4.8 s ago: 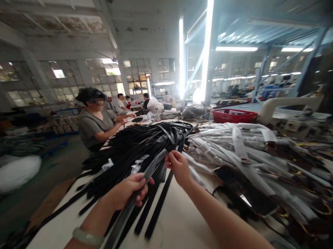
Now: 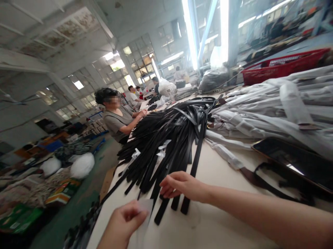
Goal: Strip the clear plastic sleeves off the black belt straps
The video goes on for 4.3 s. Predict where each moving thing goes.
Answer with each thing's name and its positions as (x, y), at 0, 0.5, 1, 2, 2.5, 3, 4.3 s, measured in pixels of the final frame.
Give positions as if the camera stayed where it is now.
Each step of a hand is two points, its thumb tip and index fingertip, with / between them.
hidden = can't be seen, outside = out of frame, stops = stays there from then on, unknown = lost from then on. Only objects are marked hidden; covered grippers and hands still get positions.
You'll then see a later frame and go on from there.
clear plastic sleeve: (163, 183) (165, 173) (164, 185) (163, 186) (165, 187) stops
black belt strap: (176, 201) (176, 201) (176, 201) (171, 156) (169, 161) (171, 166) (170, 168)
right hand: (164, 178)/(161, 189) (168, 165)/(171, 166) (172, 164)/(169, 162) (176, 159)/(175, 160) (174, 164)/(177, 165) (176, 170)/(178, 171) (177, 163)/(178, 167)

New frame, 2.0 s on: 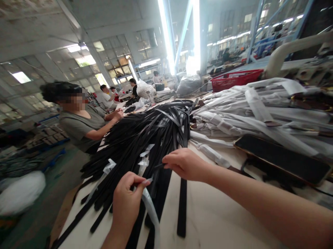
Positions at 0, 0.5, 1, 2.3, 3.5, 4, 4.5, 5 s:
clear plastic sleeve: (151, 211) (154, 212) (154, 213) (158, 213) (165, 220) (170, 229) (160, 217) (160, 211)
black belt strap: (162, 168) (159, 176) (161, 183) (164, 185) (170, 179) (169, 182) (164, 174) (165, 177)
left hand: (147, 180)/(144, 187) (152, 182)/(149, 187) (156, 183)/(157, 189) (163, 187)/(156, 200) (167, 194)/(172, 204) (164, 188)/(168, 197) (162, 190)/(171, 198) (162, 189)/(171, 202)
right hand: (166, 170)/(164, 172) (164, 176)/(166, 177) (165, 185)/(168, 184) (167, 175)/(169, 180) unknown

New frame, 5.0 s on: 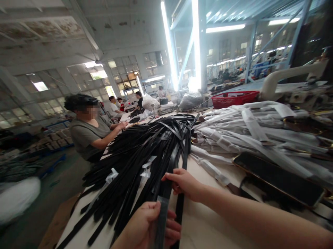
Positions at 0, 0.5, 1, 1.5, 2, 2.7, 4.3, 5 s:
clear plastic sleeve: (161, 223) (157, 224) (157, 226) (155, 226) (170, 199) hidden hidden hidden
black belt strap: (166, 188) (163, 195) (162, 197) (159, 207) (170, 203) hidden hidden hidden
left hand: (163, 201)/(171, 215) (159, 199)/(171, 213) (159, 197)/(171, 212) (159, 194)/(170, 209) (174, 226)/(180, 217) unknown
right hand: (163, 176)/(165, 183) (160, 183)/(164, 192) (162, 182)/(168, 191) (159, 195)/(172, 201) (176, 155)/(181, 162) (171, 180)/(171, 177) (170, 233)/(161, 231) outside/(158, 246)

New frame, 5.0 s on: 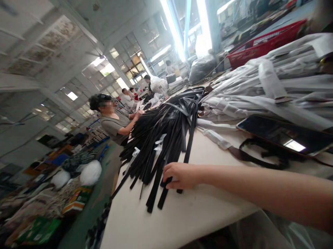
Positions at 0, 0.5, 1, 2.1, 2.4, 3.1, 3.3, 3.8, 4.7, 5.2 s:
black belt strap: (188, 152) (188, 152) (188, 152) (188, 152) (188, 152) (188, 152) (188, 152) (188, 152) (188, 152) (177, 162)
clear plastic sleeve: hidden (168, 164) (166, 165) (164, 183) (165, 182) (167, 181) (166, 180) (163, 183) (158, 175) (151, 181)
right hand: (168, 189)/(165, 187) (167, 144)/(164, 150) (168, 150)/(172, 151) (163, 172)/(165, 171) (162, 170)/(169, 169) (165, 170)/(166, 169) (169, 167)/(166, 165) (166, 165)/(165, 166) (163, 166)/(165, 164) (179, 170)/(175, 167)

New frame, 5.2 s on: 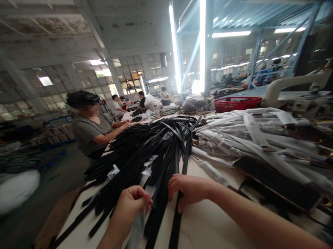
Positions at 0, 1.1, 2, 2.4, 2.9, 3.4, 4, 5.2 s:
black belt strap: (180, 197) (170, 188) (171, 190) (172, 188) (168, 203) (170, 201) (175, 186) (170, 187)
clear plastic sleeve: (138, 225) (142, 236) (149, 233) (152, 231) (161, 230) (158, 238) (167, 231) (162, 221)
left hand: (153, 194)/(147, 199) (160, 194)/(157, 200) (166, 201)/(164, 210) (169, 205)/(165, 207) (169, 214)/(172, 214) (172, 210)/(171, 213) (173, 207)/(174, 225) (166, 194)/(169, 212)
right hand: (176, 210)/(172, 203) (171, 182)/(166, 186) (169, 192)/(164, 190) (169, 181)/(173, 184) (165, 197)/(171, 202) (167, 192)/(171, 196) (171, 164)/(172, 173) (166, 173)/(161, 189)

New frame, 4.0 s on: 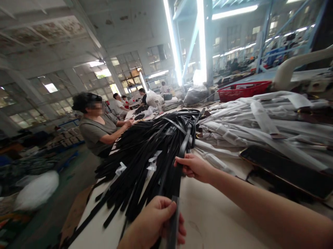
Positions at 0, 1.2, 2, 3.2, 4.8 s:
clear plastic sleeve: (173, 223) (168, 214) (165, 213) (171, 208) hidden
left hand: (178, 200)/(180, 217) (170, 188)/(175, 205) (169, 187)/(174, 203) (168, 189)/(173, 209) unknown
right hand: (174, 159)/(176, 168) (170, 168)/(166, 184) (170, 170)/(168, 181) (170, 169)/(172, 180) unknown

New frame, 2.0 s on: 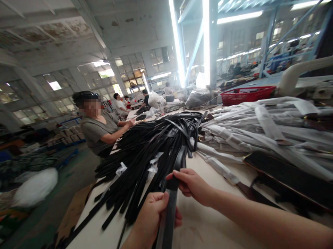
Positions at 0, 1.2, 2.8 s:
clear plastic sleeve: (168, 218) (173, 213) hidden

